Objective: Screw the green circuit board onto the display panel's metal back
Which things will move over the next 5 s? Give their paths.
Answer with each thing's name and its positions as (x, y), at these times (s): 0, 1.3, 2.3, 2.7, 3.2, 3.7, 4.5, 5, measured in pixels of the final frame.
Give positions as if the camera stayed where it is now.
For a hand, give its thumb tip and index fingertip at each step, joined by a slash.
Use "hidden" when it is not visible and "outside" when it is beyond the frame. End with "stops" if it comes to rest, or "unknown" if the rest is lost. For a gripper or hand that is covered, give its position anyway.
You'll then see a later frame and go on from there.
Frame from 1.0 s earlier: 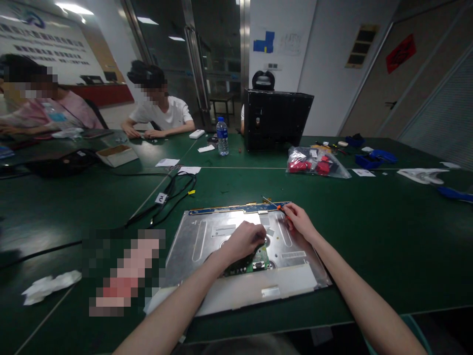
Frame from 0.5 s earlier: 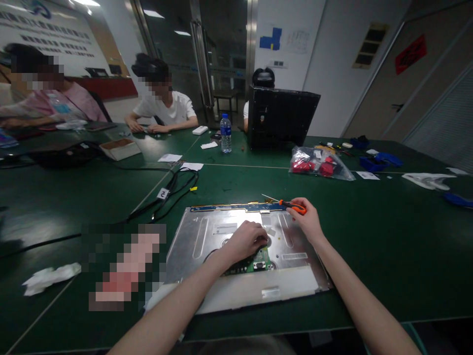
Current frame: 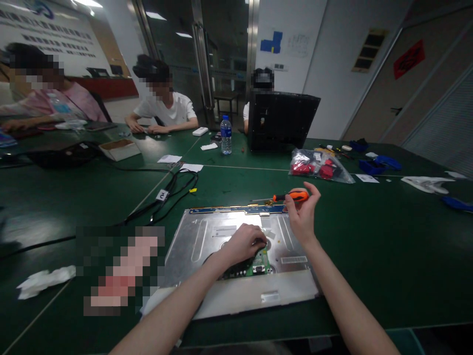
orange-handled screwdriver: (281, 198) (276, 224) stops
right hand: (287, 198)/(301, 186) (275, 221)/(279, 201) (274, 224)/(277, 202) stops

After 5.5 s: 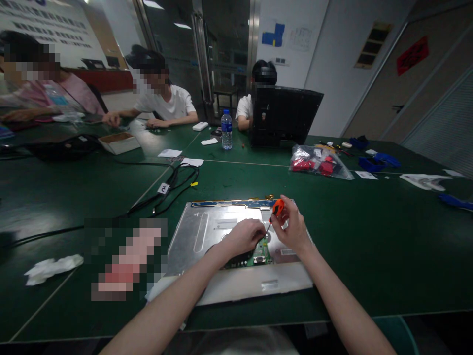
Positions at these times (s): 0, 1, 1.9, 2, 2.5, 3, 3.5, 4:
right hand: (273, 217)/(280, 196) (273, 216)/(278, 197) (274, 215)/(276, 197) (273, 216)/(276, 198) (276, 216)/(276, 195) (273, 216)/(277, 199) (276, 216)/(277, 200) (268, 211)/(272, 207)

